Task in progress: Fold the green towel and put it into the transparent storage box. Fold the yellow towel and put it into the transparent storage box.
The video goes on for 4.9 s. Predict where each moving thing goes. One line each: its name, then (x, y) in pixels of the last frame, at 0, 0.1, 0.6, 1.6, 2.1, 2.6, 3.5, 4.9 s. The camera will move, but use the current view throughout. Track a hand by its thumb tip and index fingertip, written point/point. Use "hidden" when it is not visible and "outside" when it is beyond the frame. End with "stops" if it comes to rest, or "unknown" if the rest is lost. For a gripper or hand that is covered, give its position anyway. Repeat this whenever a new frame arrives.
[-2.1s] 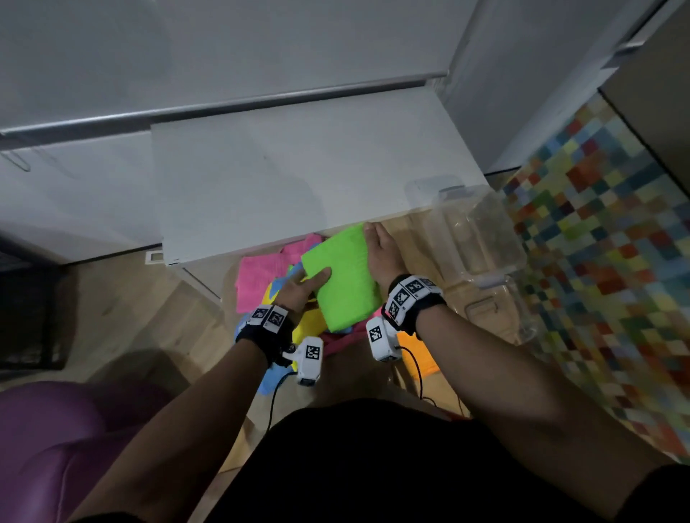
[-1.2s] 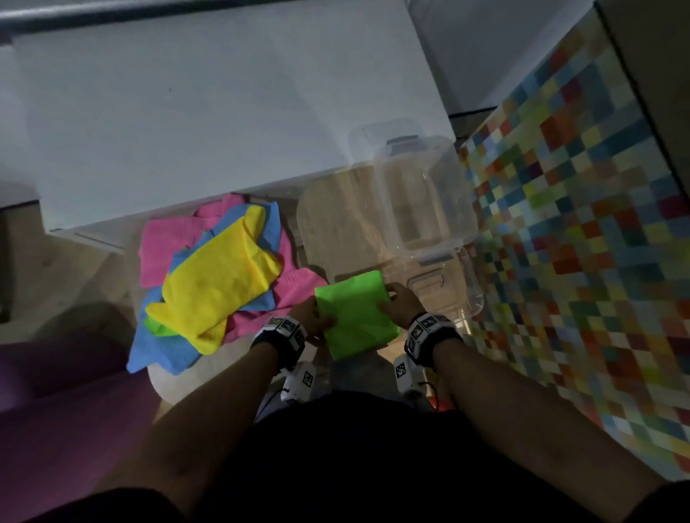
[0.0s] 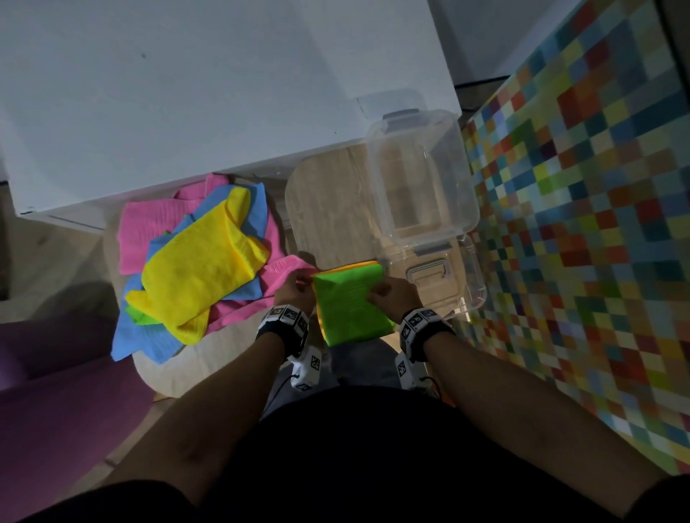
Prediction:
green towel: (351, 304) (351, 304) (341, 317) stops
yellow towel: (201, 266) (201, 266) (207, 253) (179, 265) (197, 244) (197, 171) (187, 165) (198, 149)
left hand: (316, 283)/(315, 277) (316, 283)/(315, 278) (196, 268)/(191, 257) (122, 254)/(115, 264) (113, 244)/(115, 255) (78, 177)/(61, 166) (47, 170)/(44, 163) (61, 167)/(50, 144)
right hand: (367, 296)/(374, 291) (361, 305)/(368, 291) (287, 292)/(300, 282) (198, 279)/(207, 271) (227, 212)/(238, 213) (259, 141)/(264, 106) (251, 125)/(259, 113) (279, 118)/(274, 97)

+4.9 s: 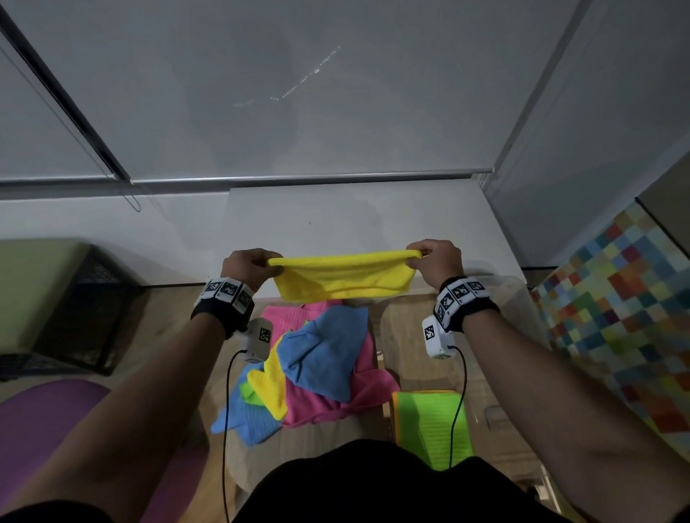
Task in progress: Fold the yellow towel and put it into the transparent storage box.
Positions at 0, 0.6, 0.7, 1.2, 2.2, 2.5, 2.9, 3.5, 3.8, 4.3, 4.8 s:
yellow towel: (345, 275) (345, 264) (345, 265) (347, 247) (350, 270) (349, 280) (349, 289) (344, 291) (340, 306) (350, 305) (365, 291)
left hand: (281, 270)/(279, 258) (277, 249)/(273, 239) (279, 248)/(274, 241) (274, 228)/(273, 226) (282, 247)/(274, 273) (280, 246)/(278, 265) (341, 268)/(330, 264) (339, 272)/(342, 263) (349, 280)/(326, 261) (340, 287)/(319, 284) (331, 292)/(318, 287)
right hand: (410, 262)/(408, 251) (416, 251)/(412, 241) (418, 251)/(412, 242) (419, 225)/(426, 220) (421, 232)/(424, 241) (417, 240)/(418, 246) (359, 253)/(359, 257) (353, 262)/(346, 262) (345, 269)/(342, 272) (337, 275)/(343, 278) (368, 261)/(368, 263)

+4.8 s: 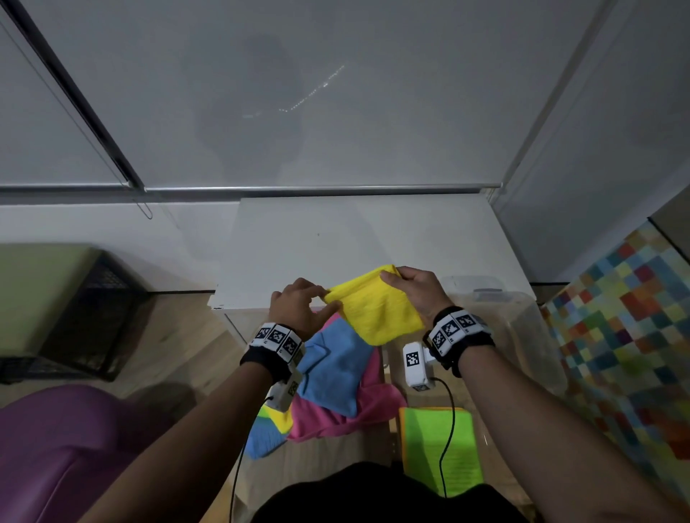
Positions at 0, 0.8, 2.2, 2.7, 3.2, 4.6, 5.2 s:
yellow towel: (375, 304) (356, 307) (393, 373) (450, 450) (448, 443) (450, 439) (454, 436)
transparent box lid with handle: (528, 442) (528, 442) (528, 442) (528, 442) (528, 442) (528, 442) (543, 450)
left hand: (341, 305)/(328, 299) (337, 301)/(335, 301) (376, 349)/(370, 349) (420, 443)/(411, 423) (422, 437)/(405, 424) (422, 463)/(436, 421) (440, 450)/(413, 401)
right hand: (380, 275)/(379, 276) (374, 294)/(375, 295) (422, 340)/(426, 337) (484, 440)/(477, 424) (468, 438)/(470, 421) (457, 479)/(450, 444) (470, 435)/(475, 416)

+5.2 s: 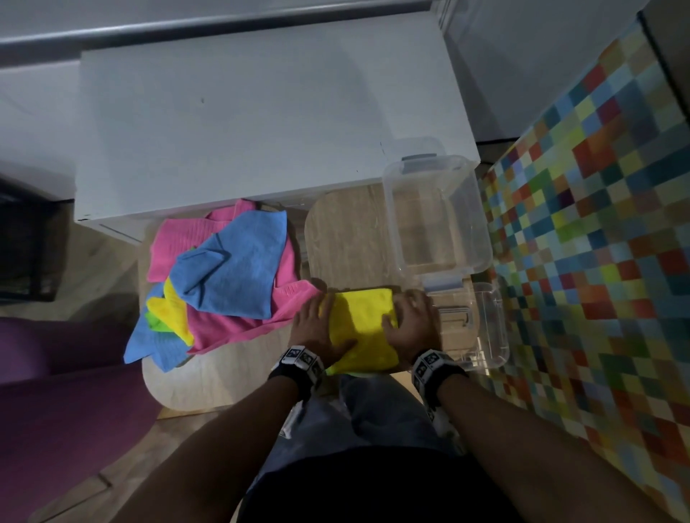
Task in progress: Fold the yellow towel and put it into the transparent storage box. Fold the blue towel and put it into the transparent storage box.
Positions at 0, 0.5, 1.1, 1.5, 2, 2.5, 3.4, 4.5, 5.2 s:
blue towel: (232, 266) (232, 266) (232, 266) (232, 266) (232, 266) (232, 266) (235, 263) (139, 210) (183, 203)
transparent box lid with handle: (458, 325) (456, 318) (454, 316) (454, 316) (454, 320) (454, 321) (413, 328) hidden hidden
left hand: (354, 339)/(329, 295) (339, 317)/(322, 319) (335, 321)/(316, 308) (332, 323)/(318, 311) (335, 324)/(318, 324) (336, 337)/(322, 335) (181, 267)/(173, 247) (87, 143)/(92, 149) (59, 142)/(101, 173)
right hand: (386, 321)/(394, 301) (405, 320)/(410, 302) (451, 277)/(439, 284) (451, 285)/(439, 289) (414, 329)/(413, 327) (411, 331)/(414, 325) (238, 303)/(253, 302) (142, 206)/(154, 194) (203, 127)/(194, 142)

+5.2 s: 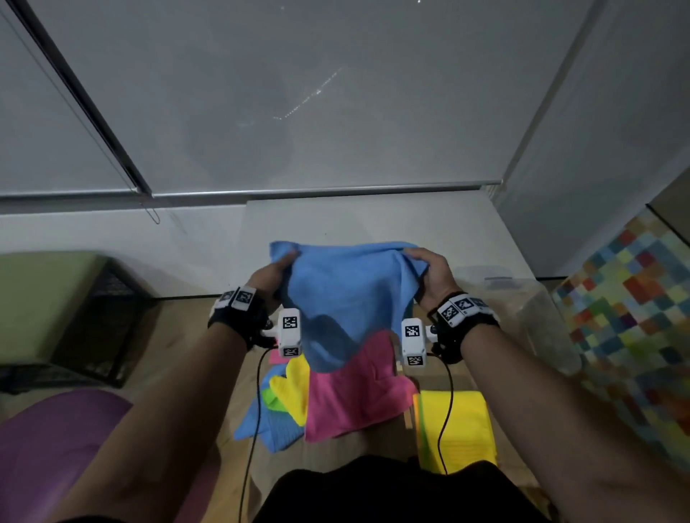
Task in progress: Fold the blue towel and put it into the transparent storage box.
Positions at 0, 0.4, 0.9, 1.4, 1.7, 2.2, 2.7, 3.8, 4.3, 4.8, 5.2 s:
blue towel: (345, 297) (353, 332) (355, 285) (352, 270) (352, 304) (358, 288) (356, 288) (356, 291) (356, 289) (356, 279) (357, 290)
left hand: (299, 251)/(303, 272) (318, 324)/(321, 323) (322, 287)/(313, 282) (295, 280)/(295, 276) (284, 294)/(301, 291) (282, 286)/(288, 283) (284, 287)/(291, 281) (289, 275)/(289, 266) (287, 279)/(286, 271) (287, 269)/(284, 272) (283, 265)/(280, 266)
right hand: (398, 249)/(384, 257) (391, 309)/(390, 310) (395, 284)/(393, 270) (400, 283)/(392, 270) (417, 292)/(411, 285) (436, 282)/(423, 273) (432, 271)/(419, 265) (417, 274)/(417, 265) (421, 272)/(418, 266) (421, 264)/(426, 263) (421, 252)/(423, 256)

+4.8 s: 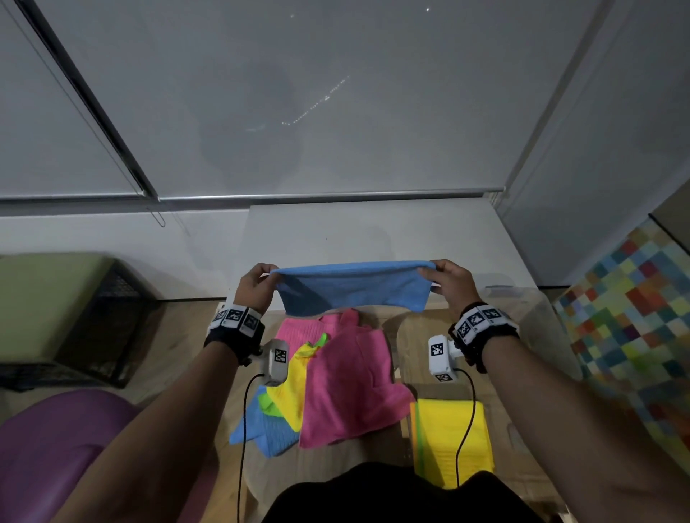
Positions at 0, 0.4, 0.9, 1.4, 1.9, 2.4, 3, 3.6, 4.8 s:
blue towel: (354, 286) (354, 296) (354, 301) (353, 312) (353, 317) (354, 321) (359, 315) (367, 316) (407, 354)
left hand: (284, 275)/(281, 277) (280, 270)/(277, 271) (280, 277)/(278, 283) (341, 289)/(339, 293) (349, 294)/(350, 290) (356, 298)/(343, 285) (359, 305)/(335, 294) (347, 301)/(332, 304) (392, 356)/(387, 341)
right hand: (418, 272)/(423, 271) (418, 259)/(420, 263) (426, 261)/(419, 272) (368, 278)/(366, 285) (361, 287)/(358, 291) (362, 285)/(357, 294) (359, 292)/(359, 291) (388, 288)/(389, 287) (433, 373)/(428, 357)

